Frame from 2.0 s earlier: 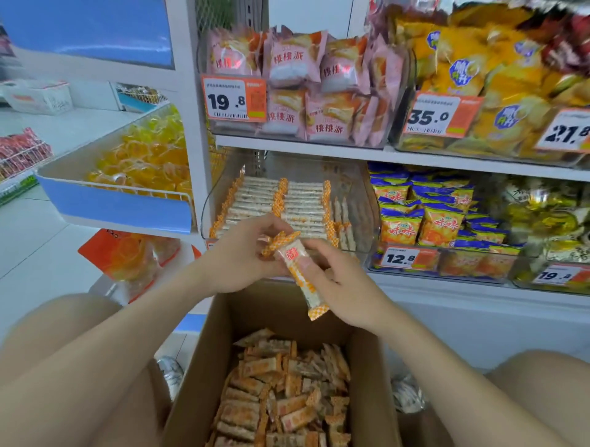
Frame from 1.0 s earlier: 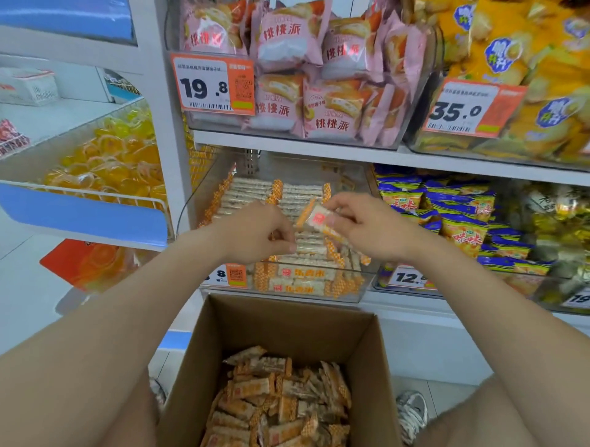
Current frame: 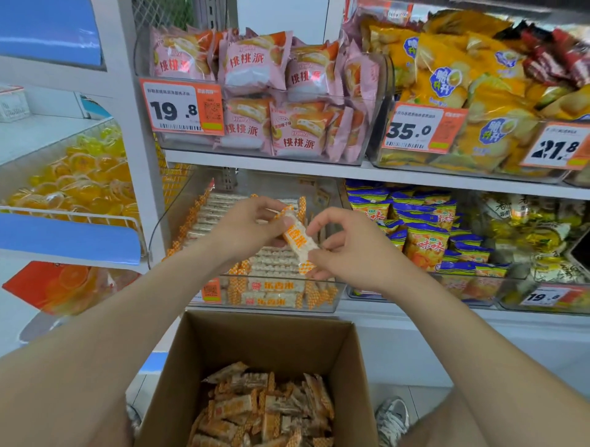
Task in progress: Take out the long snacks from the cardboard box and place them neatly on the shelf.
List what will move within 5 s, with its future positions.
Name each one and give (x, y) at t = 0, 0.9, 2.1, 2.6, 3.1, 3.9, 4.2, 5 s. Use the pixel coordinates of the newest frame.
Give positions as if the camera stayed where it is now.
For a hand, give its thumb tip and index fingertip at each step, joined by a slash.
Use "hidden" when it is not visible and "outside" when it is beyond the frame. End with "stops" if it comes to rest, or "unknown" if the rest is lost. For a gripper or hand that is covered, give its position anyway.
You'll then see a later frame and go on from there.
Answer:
pair of orange-and-white snack bars: hidden hidden hidden (280, 402) (280, 392) (274, 324) (289, 270) (314, 206)
left hand: (289, 221)/(285, 213) (281, 244)/(274, 219) (241, 423)/(239, 392) (230, 428)/(234, 413) (262, 408)/(263, 395) (261, 314)/(271, 294) (282, 257)/(297, 226) (300, 236)/(300, 219)
right hand: (314, 256)/(310, 240) (317, 235)/(312, 221) (310, 437)/(294, 432) (280, 388)/(284, 388) (294, 404)/(292, 380) (291, 340)/(278, 300) (311, 305)/(300, 284) (321, 228)/(315, 218)

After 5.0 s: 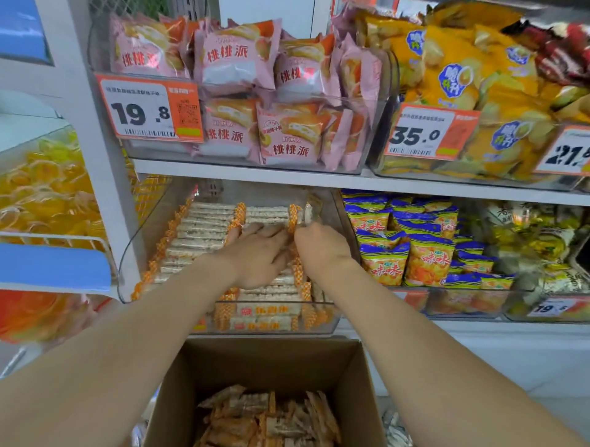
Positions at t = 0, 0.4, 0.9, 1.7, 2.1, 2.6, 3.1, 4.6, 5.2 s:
pair of orange-and-white snack bars: (308, 216) (315, 220) (317, 235) (317, 235) (317, 235) (317, 235) (317, 235) (317, 235) hidden
orange-and-white snack bar: hidden hidden hidden hidden hidden hidden outside (275, 301) (329, 252)
orange-and-white snack bar: hidden hidden hidden hidden hidden hidden outside (303, 341) (356, 253)
left hand: (293, 251)/(292, 230) (288, 261)/(286, 234) (274, 294)/(271, 303) outside outside outside outside (287, 306)/(275, 270) (329, 234)/(315, 226)
right hand: (316, 241)/(309, 229) (318, 253)/(314, 235) (297, 318)/(292, 327) outside outside outside outside (299, 338)/(287, 313) (348, 238)/(342, 247)

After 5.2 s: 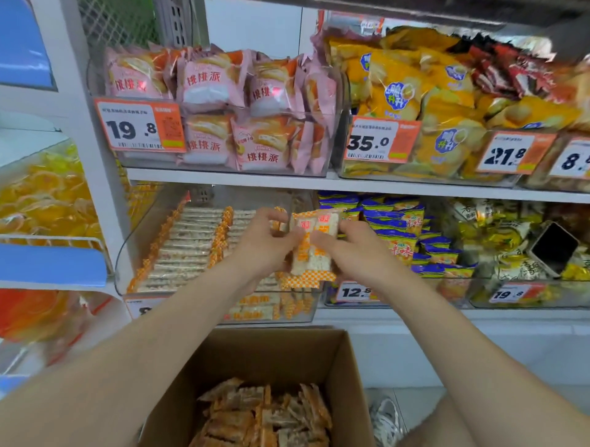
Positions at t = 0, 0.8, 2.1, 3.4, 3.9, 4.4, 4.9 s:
orange-and-white snack bar: (300, 245) (302, 258) (305, 268) hidden hidden hidden hidden
orange-and-white snack bar: (322, 245) (330, 231) (334, 251) (294, 264) (301, 266) (308, 267) (308, 267)
left hand: (300, 230)/(288, 223) (299, 250)/(298, 263) (302, 246)/(294, 256) (275, 272)/(280, 250) (271, 270)/(280, 242) (301, 249)/(306, 225) (309, 243)/(306, 222)
right hand: (314, 232)/(310, 240) (323, 226)/(339, 244) (325, 240)/(331, 234) (283, 247)/(287, 240) (289, 269)/(288, 266) (348, 242)/(345, 251) (329, 245)/(333, 247)

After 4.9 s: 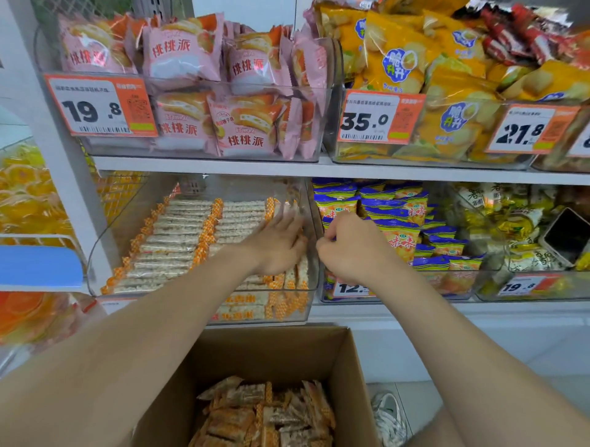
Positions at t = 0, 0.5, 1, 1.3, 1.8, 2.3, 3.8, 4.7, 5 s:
bunch of orange-and-white snack bars: hidden hidden hidden hidden hidden (271, 430) (201, 370) (185, 218) (180, 197)
left hand: (303, 235)/(299, 214) (272, 254)/(282, 243) (236, 429)/(246, 413) outside/(238, 439) (230, 432)/(243, 388) outside/(236, 421) (192, 387)/(197, 306) (166, 269)/(160, 241) (170, 273)/(165, 259)
right hand: (323, 238)/(328, 240) (308, 277)/(311, 294) (295, 411)/(298, 425) (300, 443)/(294, 399) (298, 444)/(282, 410) outside/(286, 418) (234, 353)/(238, 342) (216, 227)/(215, 202) (200, 208)/(209, 187)

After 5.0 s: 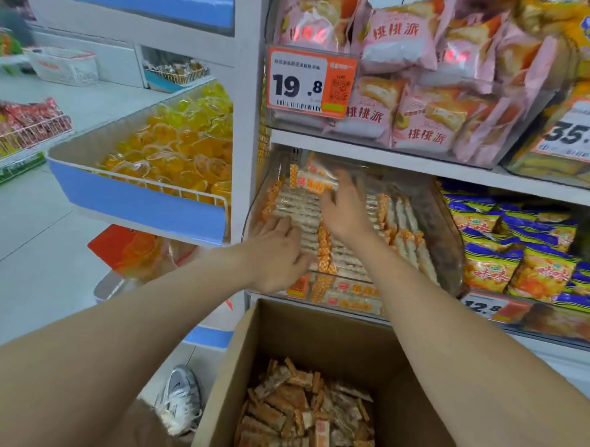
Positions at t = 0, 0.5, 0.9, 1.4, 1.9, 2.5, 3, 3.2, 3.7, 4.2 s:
bunch of orange-and-white snack bars: (315, 180) (300, 176) (303, 176) stops
small stack of orange-and-white snack bars: hidden hidden hidden hidden hidden (322, 433) (323, 436) (318, 440) (345, 397) (359, 380)
left hand: (314, 252)/(291, 236) (310, 253)/(293, 238) (311, 257)/(296, 235) (311, 256)/(303, 239) (317, 420)/(312, 416) outside/(273, 442) outside outside (341, 403)/(338, 389) (340, 397)/(350, 338)
right hand: (329, 193)/(337, 173) (324, 179)/(314, 167) (313, 177)/(321, 171) (336, 204)/(331, 200) outside/(345, 432) outside/(310, 440) outside/(321, 429) outside/(325, 437) (360, 393)/(353, 391) (361, 396)/(364, 364)

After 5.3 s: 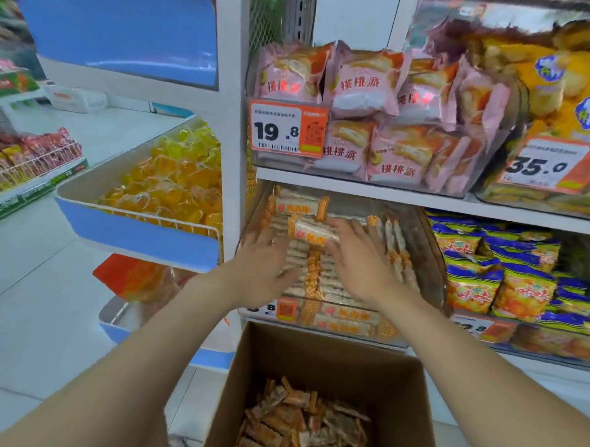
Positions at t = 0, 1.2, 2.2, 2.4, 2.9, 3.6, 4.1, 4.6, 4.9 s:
small stack of orange-and-white snack bars: (314, 231) (289, 217) (291, 209) stops
handful of orange-and-white snack bars: hidden hidden hidden hidden outside (311, 407) (315, 361) (358, 252) (345, 241)
left hand: (301, 268)/(285, 241) (309, 278)/(302, 258) outside outside outside (286, 408)/(299, 400) (308, 353)/(306, 338) (284, 242)/(293, 229) (272, 237)/(289, 219)
right hand: (329, 240)/(329, 221) (312, 224)/(312, 209) outside outside outside (321, 439)/(322, 406) (329, 382)/(325, 345) (370, 268)/(372, 239) (355, 252)/(361, 238)

